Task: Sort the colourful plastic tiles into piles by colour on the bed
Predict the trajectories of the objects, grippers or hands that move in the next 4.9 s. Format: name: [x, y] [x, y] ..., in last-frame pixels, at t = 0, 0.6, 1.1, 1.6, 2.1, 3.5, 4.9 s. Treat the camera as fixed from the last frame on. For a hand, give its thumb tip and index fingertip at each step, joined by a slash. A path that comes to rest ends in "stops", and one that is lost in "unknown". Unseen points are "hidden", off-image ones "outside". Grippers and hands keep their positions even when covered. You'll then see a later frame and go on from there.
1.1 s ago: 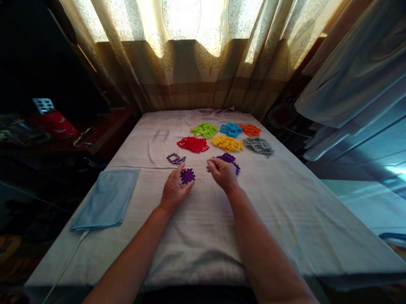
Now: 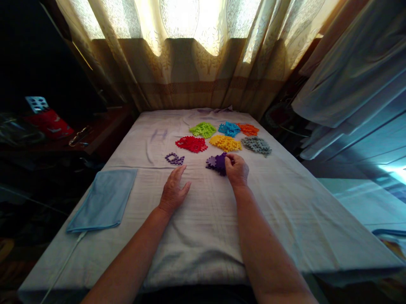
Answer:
purple lattice tile: [178, 160] [178, 160] [180, 163] [179, 164] [192, 170] hidden hidden
left hand: [187, 182]/[186, 166] [175, 169]/[173, 161] [177, 168]/[177, 164] [175, 169]/[175, 167] [185, 174]/[186, 172] [170, 164]/[170, 162] [165, 170]/[165, 164]
right hand: [227, 158]/[225, 156] [234, 157]/[231, 155] [224, 159]/[220, 156] [236, 159]/[231, 155] [196, 169]/[194, 163] [237, 158]/[233, 156] [243, 158]/[239, 155]

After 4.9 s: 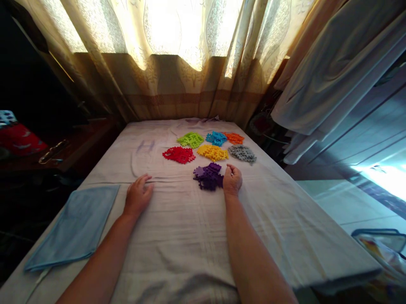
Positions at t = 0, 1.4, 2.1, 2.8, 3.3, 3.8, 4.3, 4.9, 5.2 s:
pile of purple tiles: [209, 177] [174, 178] stops
pile of grey tiles: [242, 154] [242, 155] [206, 158] [207, 163] stops
pile of yellow tiles: [213, 153] [213, 153] [191, 152] [181, 147] stops
pile of orange tiles: [234, 139] [234, 139] [234, 139] [222, 139] [213, 139] [197, 146] [204, 153] stops
pile of blue tiles: [216, 139] [216, 139] [216, 139] [206, 140] [198, 141] [194, 134] stops
right hand: [230, 168]/[226, 165] [246, 144]/[248, 143] [205, 150]/[203, 149] unknown

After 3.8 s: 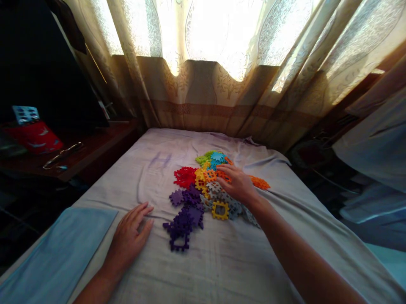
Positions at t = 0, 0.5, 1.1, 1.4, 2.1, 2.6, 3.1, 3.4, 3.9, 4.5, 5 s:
pile of purple tiles: [185, 215] [185, 215] [185, 215] [185, 215] [185, 215] [185, 215] [185, 215] [185, 215] [185, 215] [181, 227] [172, 215]
pile of orange tiles: [222, 175] [226, 177] [226, 177] [228, 176] [224, 180] [230, 181] [230, 181] [225, 179] [214, 192] [208, 199] hidden
pile of blue tiles: [218, 160] [218, 160] [218, 160] [218, 160] [206, 160] hidden hidden hidden hidden hidden hidden
pile of green tiles: [204, 159] [204, 159] [204, 159] [204, 159] [213, 157] [197, 158] stops
left hand: [151, 220]/[151, 209] [152, 220]/[152, 208] [155, 214]/[155, 204] [156, 214]/[156, 204] [155, 215]/[156, 205] [155, 217]/[155, 206] [156, 214]/[156, 205] [156, 212]/[157, 203] [160, 213]/[157, 199] [171, 233]/[169, 203] [160, 214]/[159, 198]
right hand: [220, 175]/[217, 168] [257, 167]/[256, 167] [254, 168]/[258, 169] [238, 175]/[238, 169] [220, 157]/[218, 156] [241, 157]/[242, 156] [252, 166]/[254, 166] [216, 159]/[219, 157] [172, 188]/[173, 176] [223, 193]/[229, 190] [175, 221]/[183, 189]

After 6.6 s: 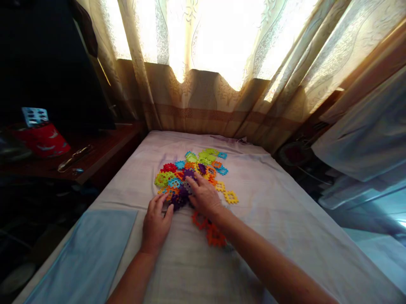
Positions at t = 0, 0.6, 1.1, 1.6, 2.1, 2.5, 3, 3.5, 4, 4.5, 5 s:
pile of green tiles: [204, 156] [204, 158] [188, 157] hidden hidden hidden hidden hidden hidden hidden hidden
heap of mixed colourful tiles: [193, 186] [196, 195] [197, 195] [195, 196] [194, 194] [187, 193] [191, 194] [194, 206] [198, 207] [195, 205] [194, 208]
left hand: [170, 205]/[168, 194] [164, 204]/[164, 198] [170, 205]/[167, 194] [170, 202]/[166, 190] [179, 207]/[173, 192] [173, 204]/[171, 193] [161, 200]/[156, 189] [171, 202]/[167, 189] [196, 251]/[190, 210] [173, 177]/[164, 170] [195, 164]/[190, 163]
right hand: [192, 196]/[187, 177] [209, 152]/[216, 151] [190, 165]/[192, 157] [187, 205]/[180, 201] [210, 223]/[212, 191] [190, 176]/[189, 161] [152, 181]/[158, 169] [191, 208]/[189, 200] [216, 230]/[214, 204] [224, 170]/[226, 165] [201, 162]/[203, 161]

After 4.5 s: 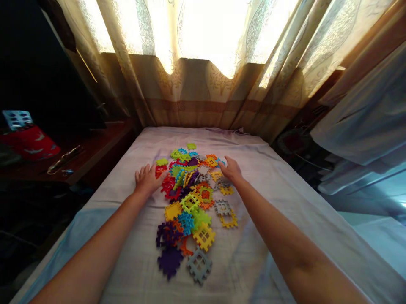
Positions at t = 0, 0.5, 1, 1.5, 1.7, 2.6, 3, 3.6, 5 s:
heap of mixed colourful tiles: [192, 198] [190, 202] [189, 203] [189, 207] [185, 193] [185, 187] [185, 192] stops
left hand: [167, 173]/[158, 166] [189, 159]/[184, 158] [192, 159]/[189, 157] [181, 264]/[181, 219] [186, 233]/[188, 203] [184, 241]/[180, 210] [176, 229]/[178, 212] [161, 241]/[164, 228] [163, 243]/[167, 231]
right hand: [219, 162]/[222, 157] [195, 156]/[198, 155] [189, 160]/[185, 157] [206, 266]/[197, 216] [198, 221]/[191, 194] [211, 194]/[215, 184] [223, 200]/[216, 196] [213, 236]/[211, 224] [202, 227]/[200, 218]

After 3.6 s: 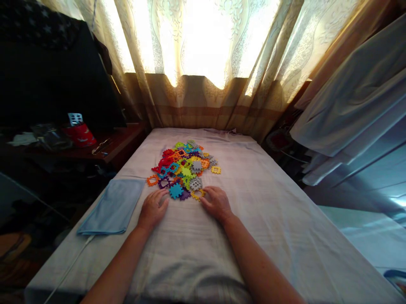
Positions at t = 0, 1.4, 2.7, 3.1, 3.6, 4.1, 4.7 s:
grey lattice tile: [196, 183] [195, 184] [236, 178] stops
right hand: [202, 198]/[201, 191] [195, 193]/[193, 187] [244, 178]/[241, 179] [217, 182]/[215, 179] [200, 187]/[199, 183] [202, 186]/[204, 180] [203, 186]/[204, 177]

